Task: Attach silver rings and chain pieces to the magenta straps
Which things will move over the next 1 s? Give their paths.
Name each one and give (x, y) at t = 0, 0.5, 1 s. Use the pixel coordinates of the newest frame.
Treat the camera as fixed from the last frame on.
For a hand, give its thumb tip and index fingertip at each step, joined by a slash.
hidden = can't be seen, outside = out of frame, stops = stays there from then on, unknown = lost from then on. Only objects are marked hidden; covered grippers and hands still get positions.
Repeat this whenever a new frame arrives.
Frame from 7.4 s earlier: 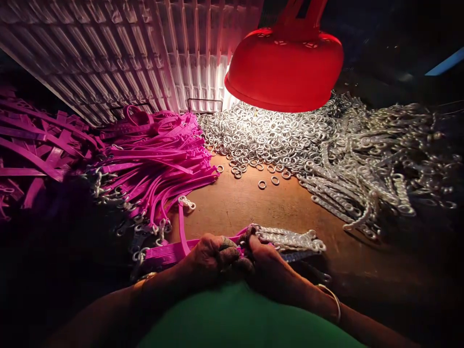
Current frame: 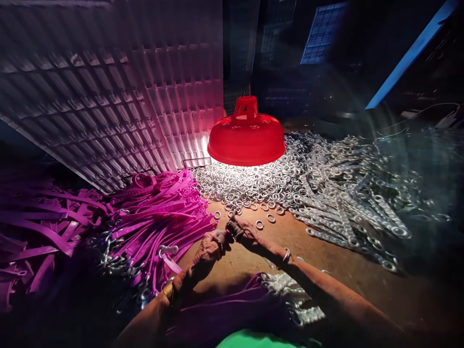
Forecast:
magenta strap with metal clasp: (178, 270) (203, 330) (183, 318)
left hand: (228, 239)/(227, 247) (243, 291)/(226, 310) (247, 312)/(239, 338)
right hand: (229, 229)/(231, 233) (250, 315)/(238, 299) (256, 342)/(250, 328)

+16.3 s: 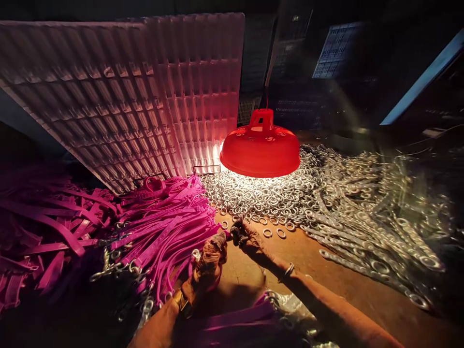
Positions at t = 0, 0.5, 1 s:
magenta strap with metal clasp: (217, 280) (214, 297) (202, 300)
right hand: (234, 231)/(232, 230) (233, 240)/(239, 242) (231, 266)/(230, 257)

